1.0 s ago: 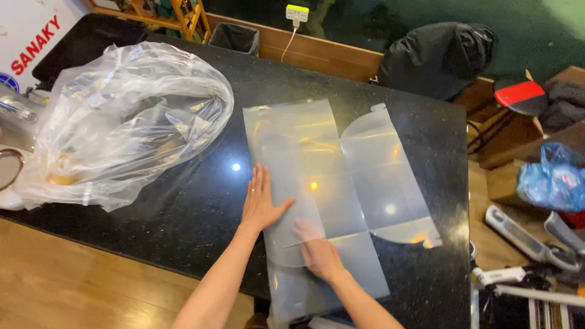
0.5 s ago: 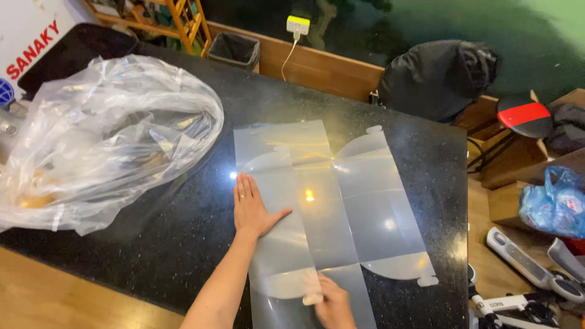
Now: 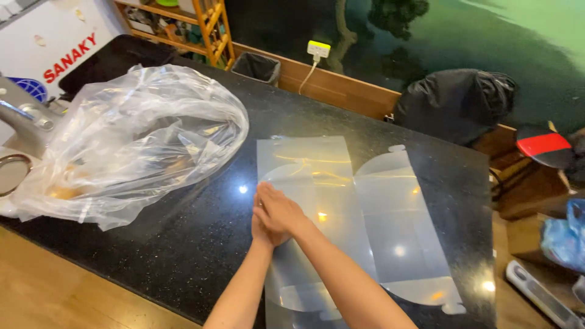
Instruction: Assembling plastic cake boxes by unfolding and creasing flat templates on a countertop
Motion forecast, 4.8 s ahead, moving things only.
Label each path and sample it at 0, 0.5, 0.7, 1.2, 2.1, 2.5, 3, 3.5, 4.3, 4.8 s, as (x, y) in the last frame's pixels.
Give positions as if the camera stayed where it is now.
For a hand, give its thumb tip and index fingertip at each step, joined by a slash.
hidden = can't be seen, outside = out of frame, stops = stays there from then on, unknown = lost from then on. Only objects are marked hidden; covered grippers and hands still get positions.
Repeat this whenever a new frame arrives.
clear plastic cake box template: (315, 228) (313, 227) (311, 224) (312, 222) (304, 220) (306, 220) (307, 233) (306, 250) outside hidden
left hand: (276, 208)/(269, 185) (298, 275)/(274, 240) (301, 272)/(278, 242) (321, 212)/(315, 190) (351, 186)/(346, 176) (347, 190)/(344, 174) (318, 198)/(317, 187) (270, 263)/(261, 264) outside unknown
right hand: (254, 210)/(258, 189) (240, 209)/(260, 180) (292, 185)/(291, 182) (426, 187)/(401, 194) (320, 216)/(339, 180) (316, 273)/(351, 226) (333, 312)/(355, 282) (343, 244)/(353, 244) outside unknown

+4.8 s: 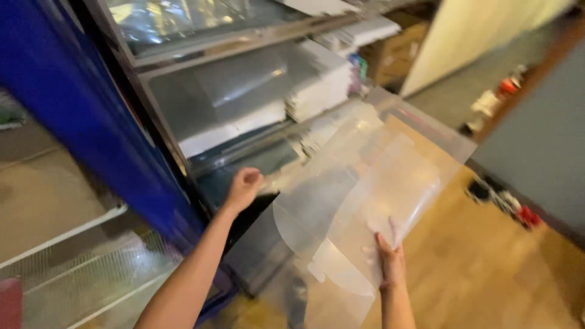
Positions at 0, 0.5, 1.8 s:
clear plastic cake box template: (352, 219) (322, 116) (241, 101)
left hand: (262, 175)/(260, 172) (226, 71)/(215, 64) (250, 102)/(231, 98)
right hand: (378, 234)/(390, 219) (351, 121)/(358, 116) (246, 78)/(254, 74)

